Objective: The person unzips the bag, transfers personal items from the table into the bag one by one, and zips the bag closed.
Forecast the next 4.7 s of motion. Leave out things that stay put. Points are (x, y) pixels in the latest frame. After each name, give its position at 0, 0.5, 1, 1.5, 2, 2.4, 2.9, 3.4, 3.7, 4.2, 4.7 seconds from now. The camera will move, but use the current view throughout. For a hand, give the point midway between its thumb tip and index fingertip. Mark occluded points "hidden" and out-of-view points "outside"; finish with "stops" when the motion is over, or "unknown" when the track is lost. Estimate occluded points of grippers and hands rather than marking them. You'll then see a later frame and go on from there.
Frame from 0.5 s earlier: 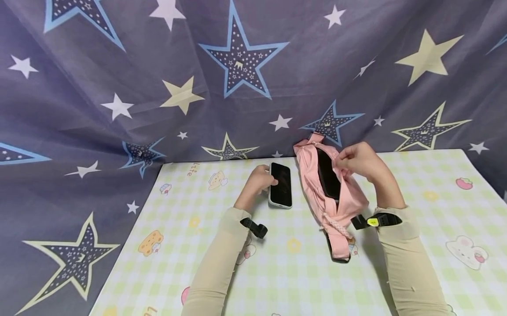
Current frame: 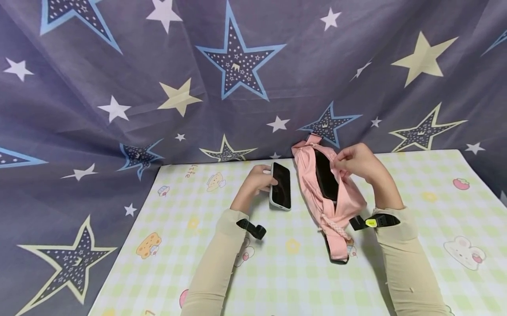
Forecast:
black smartphone in a light case: (281, 186) (281, 184) (286, 179) (287, 171) (293, 171) (298, 173) (308, 176) (317, 181) stops
left hand: (269, 176) (270, 174) (272, 175) (273, 169) (280, 164) (286, 164) (295, 168) (303, 173) stops

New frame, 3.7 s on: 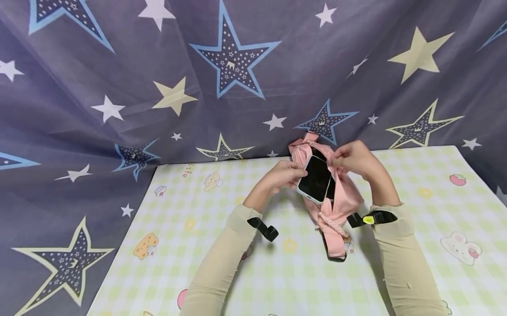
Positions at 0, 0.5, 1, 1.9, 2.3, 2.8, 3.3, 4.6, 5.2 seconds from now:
left hand: (300, 173) (299, 173) (300, 173) (303, 175) (304, 177) (304, 177) (309, 178) stops

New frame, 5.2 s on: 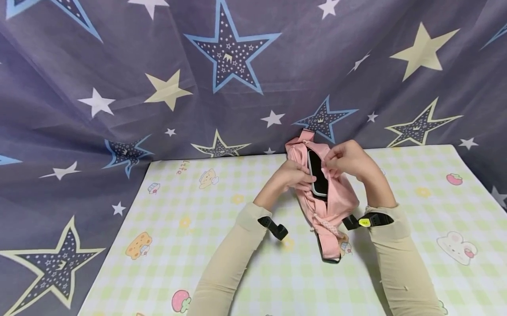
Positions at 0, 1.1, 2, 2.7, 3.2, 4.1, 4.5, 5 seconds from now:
pink waist bag: (327, 198) (327, 199) (329, 197) (323, 197) (326, 193) (323, 190) stops
left hand: (308, 178) (307, 183) (301, 190) (311, 227) (311, 227) (309, 227) (309, 229) (302, 228)
right hand: (318, 164) (317, 164) (317, 165) (309, 173) (310, 154) (295, 150) (296, 154) (304, 149)

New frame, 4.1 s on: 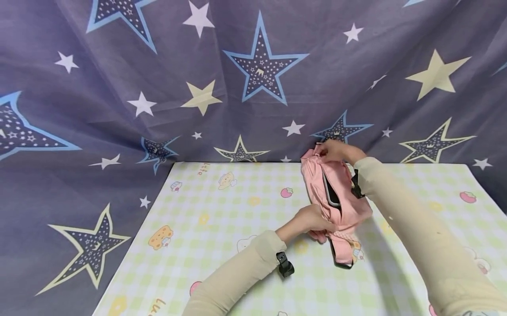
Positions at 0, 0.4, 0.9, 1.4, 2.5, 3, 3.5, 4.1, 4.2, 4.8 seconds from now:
pink waist bag: (337, 197) (336, 196) (337, 195) (332, 174) (300, 168) (299, 171) (300, 171) (301, 172) (300, 172) (304, 171)
left hand: (324, 231) (324, 232) (317, 230) (287, 188) (250, 157) (252, 159) (253, 158) (252, 158) (253, 157) (272, 153)
right hand: (311, 158) (312, 162) (320, 158) (355, 157) (332, 173) (335, 176) (335, 169) (333, 159) stops

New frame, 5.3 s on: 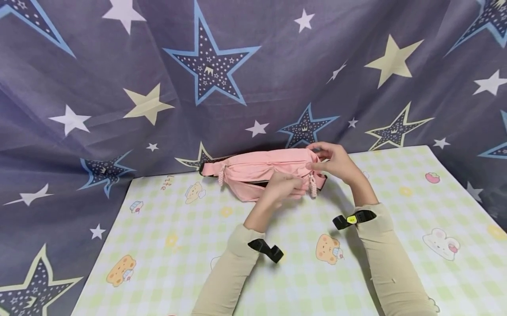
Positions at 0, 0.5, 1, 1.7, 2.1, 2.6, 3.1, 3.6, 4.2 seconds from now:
left hand: (297, 182) (303, 179) (305, 183) (298, 187) (286, 190) (275, 187) (268, 187) (260, 185) (247, 187)

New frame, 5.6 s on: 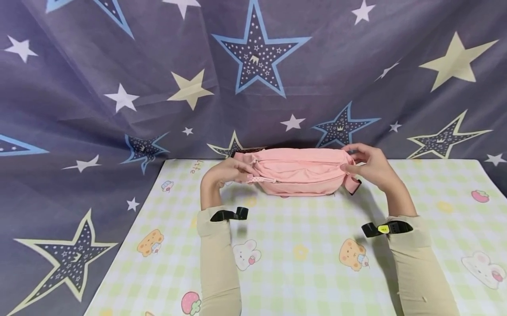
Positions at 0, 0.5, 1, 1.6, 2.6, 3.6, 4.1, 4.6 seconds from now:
left hand: (248, 175) (238, 173) (230, 170) (226, 167) (218, 167) (239, 167) (248, 166) (247, 166)

